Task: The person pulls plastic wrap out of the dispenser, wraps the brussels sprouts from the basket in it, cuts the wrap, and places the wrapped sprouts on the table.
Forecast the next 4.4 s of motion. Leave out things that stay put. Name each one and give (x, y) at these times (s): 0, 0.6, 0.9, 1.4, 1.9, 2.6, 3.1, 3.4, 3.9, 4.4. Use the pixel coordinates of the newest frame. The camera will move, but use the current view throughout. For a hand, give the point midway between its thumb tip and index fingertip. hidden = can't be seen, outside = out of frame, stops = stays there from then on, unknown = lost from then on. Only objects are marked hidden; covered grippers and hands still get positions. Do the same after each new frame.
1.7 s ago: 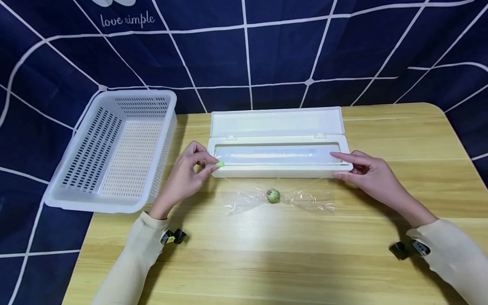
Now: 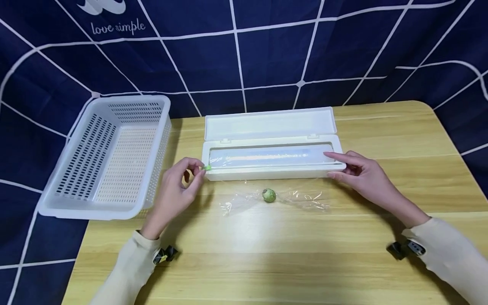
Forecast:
left hand: (210, 172) (242, 194) (256, 199) (268, 199) (271, 201) (274, 199) stops
right hand: (338, 164) (343, 170) (322, 189) (291, 200) (281, 200) (279, 198) (277, 200) (278, 203) stops

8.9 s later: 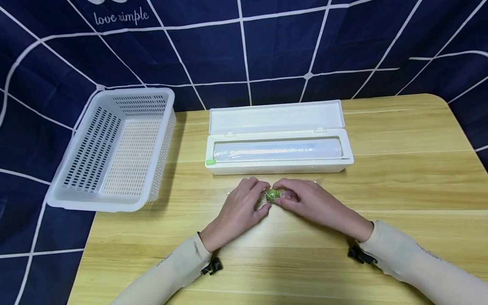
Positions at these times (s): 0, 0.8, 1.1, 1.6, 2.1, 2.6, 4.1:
sheet of clear plastic wrap: (275, 196) (277, 193) (276, 193) (274, 192) (274, 194) (272, 186) (261, 192)
left hand: (278, 197) (280, 193) (277, 191) (275, 189) (268, 192) (267, 181) (280, 190)

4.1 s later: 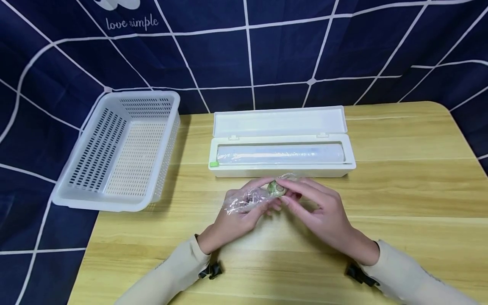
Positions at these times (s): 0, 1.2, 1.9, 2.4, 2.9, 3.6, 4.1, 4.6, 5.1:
brussels sprout: (275, 188) (280, 190) (286, 190) (282, 192) (281, 192) (278, 193) (276, 193) (275, 191) (275, 189)
sheet of clear plastic wrap: (263, 194) (271, 202) (279, 195) (277, 189) (278, 185) (274, 182) (275, 186) (275, 182) (273, 180)
left hand: (283, 193) (287, 199) (289, 205) (284, 206) (283, 206) (282, 206) (280, 206) (281, 193) (282, 196)
right hand: (288, 193) (292, 205) (298, 206) (295, 207) (294, 209) (293, 206) (293, 206) (292, 205) (292, 200)

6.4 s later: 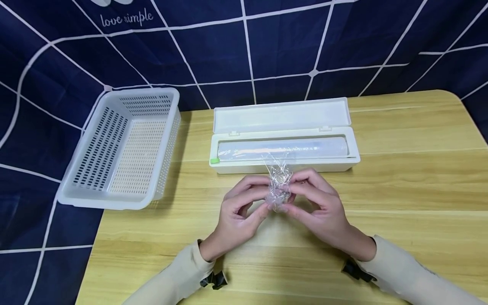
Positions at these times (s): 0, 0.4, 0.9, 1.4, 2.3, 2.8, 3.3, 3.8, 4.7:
sheet of clear plastic wrap: (278, 185) (284, 186) (284, 185) (284, 181) (281, 184) (281, 187) (278, 186) (274, 190) (272, 197)
left hand: (282, 199) (282, 194) (281, 196) (283, 198) (281, 197) (282, 197) (282, 197) (281, 202) (278, 208)

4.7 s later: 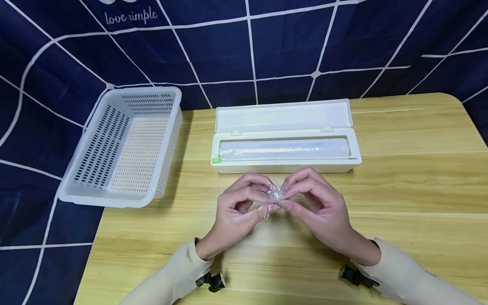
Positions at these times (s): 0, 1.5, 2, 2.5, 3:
left hand: (280, 208) (284, 196) (283, 199) (280, 193) (279, 194)

